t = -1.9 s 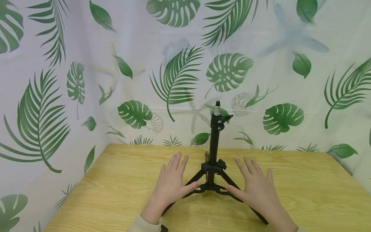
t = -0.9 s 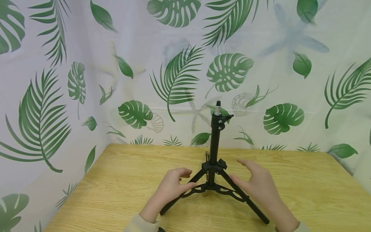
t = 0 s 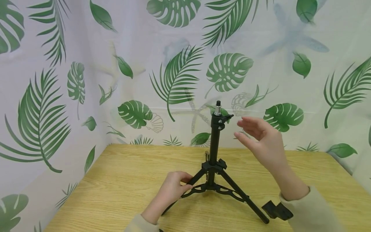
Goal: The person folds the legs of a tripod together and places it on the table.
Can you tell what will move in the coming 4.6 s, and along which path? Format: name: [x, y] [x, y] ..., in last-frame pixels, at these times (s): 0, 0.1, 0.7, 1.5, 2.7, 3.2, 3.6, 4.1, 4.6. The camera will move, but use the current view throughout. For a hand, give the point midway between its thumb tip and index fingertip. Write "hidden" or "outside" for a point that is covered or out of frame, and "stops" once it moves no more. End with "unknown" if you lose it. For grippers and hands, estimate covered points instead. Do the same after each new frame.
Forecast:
right hand: [238, 126] [236, 120] [220, 107] [218, 110] [219, 116] [219, 118] [219, 119] stops

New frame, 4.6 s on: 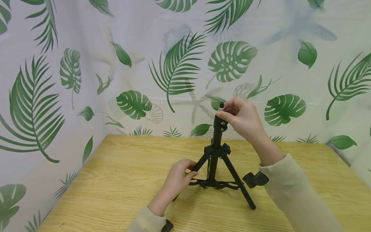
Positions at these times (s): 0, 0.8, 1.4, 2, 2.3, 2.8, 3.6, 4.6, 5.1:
left hand: [202, 165] [205, 161] [207, 159] [209, 156] [209, 155] [211, 154] stops
right hand: [223, 113] [222, 113] [221, 113] [221, 112] [221, 112] [222, 112] [222, 112] [232, 110] [239, 133]

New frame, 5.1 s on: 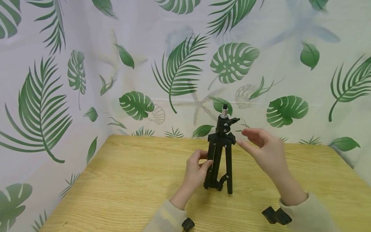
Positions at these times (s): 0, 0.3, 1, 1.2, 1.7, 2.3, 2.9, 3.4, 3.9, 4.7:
right hand: [241, 135] [239, 147] [231, 162] [230, 163] [230, 163] [229, 162] [227, 161] [226, 160] [226, 161] [234, 157]

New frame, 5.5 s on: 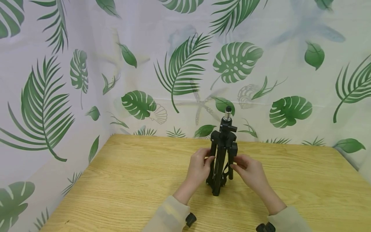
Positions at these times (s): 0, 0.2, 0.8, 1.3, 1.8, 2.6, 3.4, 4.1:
left hand: [217, 150] [217, 150] [217, 150] [216, 154] [217, 157] stops
right hand: [233, 158] [233, 158] [232, 157] [233, 159] [232, 161] [232, 163] [232, 165] [229, 164]

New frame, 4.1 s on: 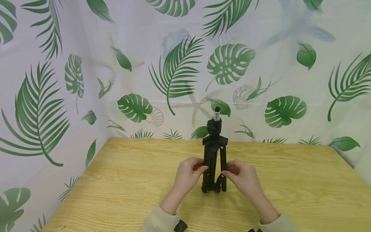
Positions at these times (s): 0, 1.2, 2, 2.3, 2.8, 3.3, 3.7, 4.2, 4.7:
left hand: [211, 160] [211, 159] [211, 160] [212, 160] [213, 163] [214, 163] [212, 162] [207, 149] [216, 114]
right hand: [225, 165] [223, 164] [226, 166] [223, 174] [221, 177] [221, 175] [221, 177] stops

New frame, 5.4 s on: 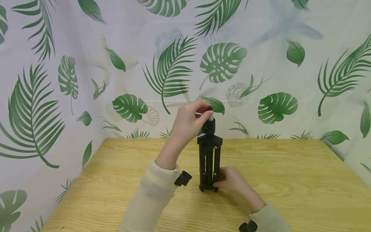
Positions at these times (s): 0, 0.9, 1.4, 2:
black folding tripod stand: [210, 152] [196, 160] [201, 167] [203, 173]
left hand: [216, 111] [164, 142] [168, 158] [171, 167]
right hand: [217, 175] [230, 165] [235, 164] [236, 165]

